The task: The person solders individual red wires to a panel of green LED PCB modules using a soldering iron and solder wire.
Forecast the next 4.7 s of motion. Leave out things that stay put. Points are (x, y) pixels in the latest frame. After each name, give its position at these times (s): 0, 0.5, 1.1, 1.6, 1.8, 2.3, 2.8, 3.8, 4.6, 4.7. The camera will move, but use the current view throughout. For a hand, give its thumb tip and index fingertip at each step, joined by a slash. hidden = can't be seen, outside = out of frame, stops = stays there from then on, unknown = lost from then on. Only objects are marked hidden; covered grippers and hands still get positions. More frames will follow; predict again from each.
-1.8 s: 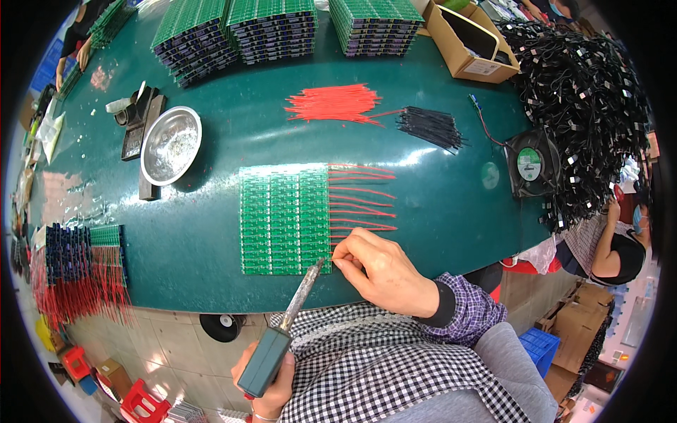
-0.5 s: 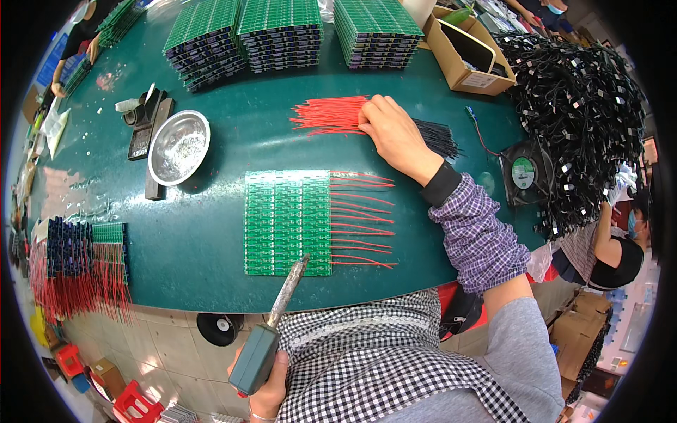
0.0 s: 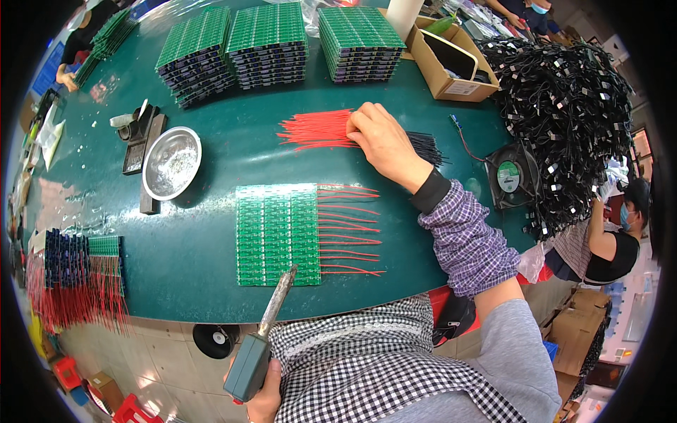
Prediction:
soldering gun: (254, 351) (256, 351) (254, 354) (266, 358) (272, 357) (275, 354) (266, 360) (115, 245) (157, 277) (157, 279)
red wire: hidden (307, 147) (310, 213) (325, 279) (323, 278) (323, 279) (332, 280) (352, 282) stops
left hand: (267, 361)/(251, 351) (268, 361)/(251, 349) (274, 364)/(258, 352) (280, 369)/(268, 363) (283, 369)/(272, 362) (286, 367)/(276, 361) (280, 371)/(270, 365) (144, 255)/(130, 251) (189, 294)/(170, 281) (196, 296)/(177, 283)
right hand: (350, 136)/(355, 132) (308, 150)/(314, 143) (324, 211)/(323, 205) (330, 281)/(333, 278) stops

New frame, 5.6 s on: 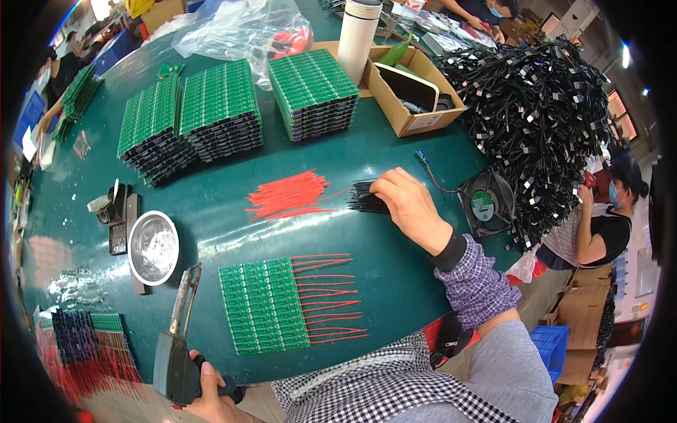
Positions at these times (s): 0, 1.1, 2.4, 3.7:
soldering gun: (173, 352) (207, 347) (217, 344) (258, 350)
small bunch of black wires: (370, 190) (297, 258) stops
left hand: (203, 362)/(181, 351) (234, 369)/(216, 349) (243, 360)/(223, 342) (267, 366)/(245, 355)
right hand: (383, 195)/(378, 192) (320, 256)/(304, 250) (321, 264)/(308, 252) (318, 276)/(306, 262)

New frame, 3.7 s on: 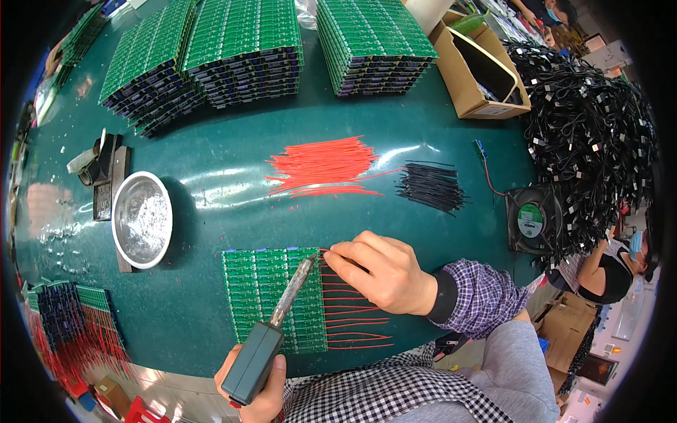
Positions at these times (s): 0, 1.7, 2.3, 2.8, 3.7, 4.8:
soldering gun: (262, 342) (251, 351) (246, 348) (242, 352) (260, 348) (260, 351)
small bunch of black wires: (328, 253) (330, 258) (400, 231) (384, 223) (327, 258) (328, 259)
right hand: (347, 271)/(336, 255) (350, 274)/(341, 259) (424, 248)/(417, 238) (407, 235)/(407, 232) (343, 277)/(334, 262) (345, 279)/(335, 262)

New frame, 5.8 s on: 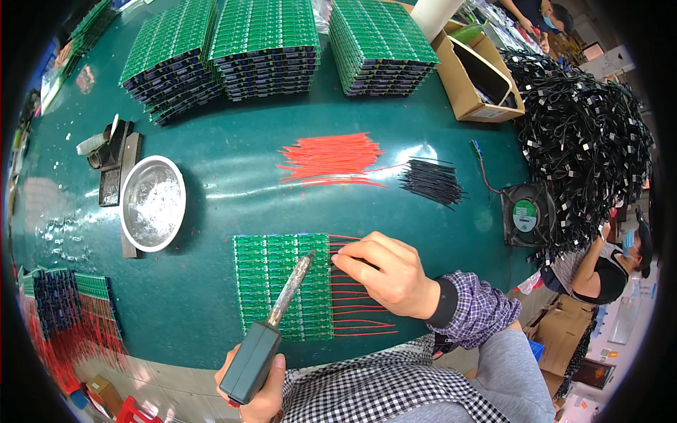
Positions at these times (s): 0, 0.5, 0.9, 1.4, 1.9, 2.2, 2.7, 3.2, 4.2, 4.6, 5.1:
soldering gun: (259, 343) (268, 340) (272, 339) (262, 344) (253, 325) (257, 320) (257, 329) (125, 291) (237, 341) (256, 345) (269, 343)
small bunch of black wires: (341, 257) (352, 258) (354, 259) (356, 257) (364, 261) (418, 231) (399, 221) (398, 213) (339, 264) stops
left hand: (268, 357)/(246, 347) (277, 358)/(255, 345) (281, 359)/(248, 345) (271, 359)/(250, 349) (278, 346)/(249, 330) (280, 344)/(251, 328) (283, 351)/(254, 333) (147, 303)/(129, 303) (262, 360)/(231, 337) (274, 362)/(250, 348) (282, 360)/(263, 352)
right hand: (354, 274)/(344, 258) (354, 270)/(340, 257) (354, 272)/(342, 257) (352, 268)/(341, 255) (380, 275)/(368, 261) (430, 247)/(426, 238) (414, 240)/(417, 234) (415, 234)/(419, 226) (358, 271)/(346, 260) (353, 281)/(343, 269) (350, 279)/(344, 267)

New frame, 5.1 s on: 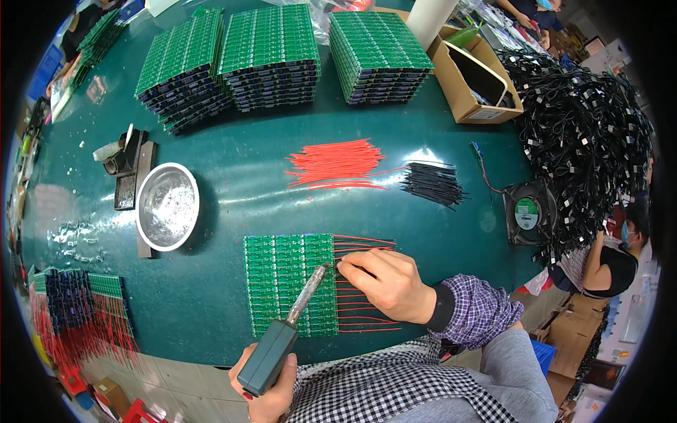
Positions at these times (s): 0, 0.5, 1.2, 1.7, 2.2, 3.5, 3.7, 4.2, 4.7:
soldering gun: (277, 339) (279, 339) (272, 345) (273, 347) (278, 346) (271, 351) (274, 352) (278, 352) (273, 356)
small bunch of black wires: (347, 263) (348, 264) (356, 267) (352, 273) (352, 272) (354, 279) stops
left hand: (289, 357)/(271, 348) (289, 358)/(271, 346) (284, 360)/(258, 350) (284, 363)/(259, 351) (287, 363)/(266, 353) (284, 366)/(256, 356) (285, 368)/(261, 358) (288, 367)/(270, 359) (283, 370)/(263, 361)

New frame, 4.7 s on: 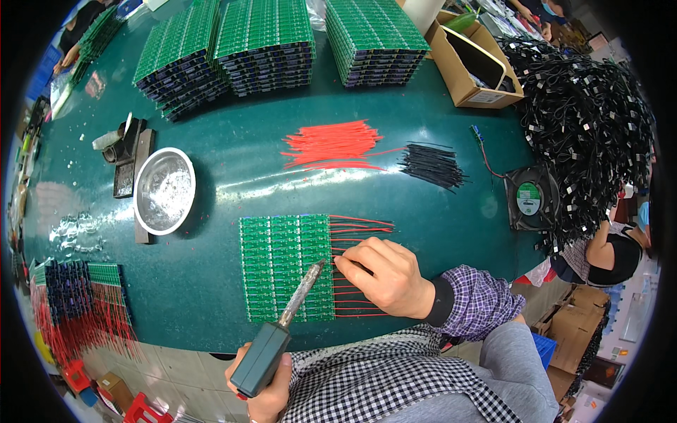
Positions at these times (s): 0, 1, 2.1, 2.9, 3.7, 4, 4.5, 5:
small bunch of black wires: (352, 262) (352, 263) (351, 269) (353, 273) (351, 277) stops
left hand: (280, 357)/(260, 348) (284, 355)/(264, 348) (286, 360)/(269, 352) (282, 360)/(259, 351) (290, 364)/(270, 353) stops
right hand: (352, 274)/(343, 261) (351, 273)/(344, 261) (351, 281)/(345, 267) (355, 285)/(345, 270) (353, 288)/(343, 276) (352, 288)/(341, 275) (353, 287)/(341, 274) (354, 291)/(345, 279)

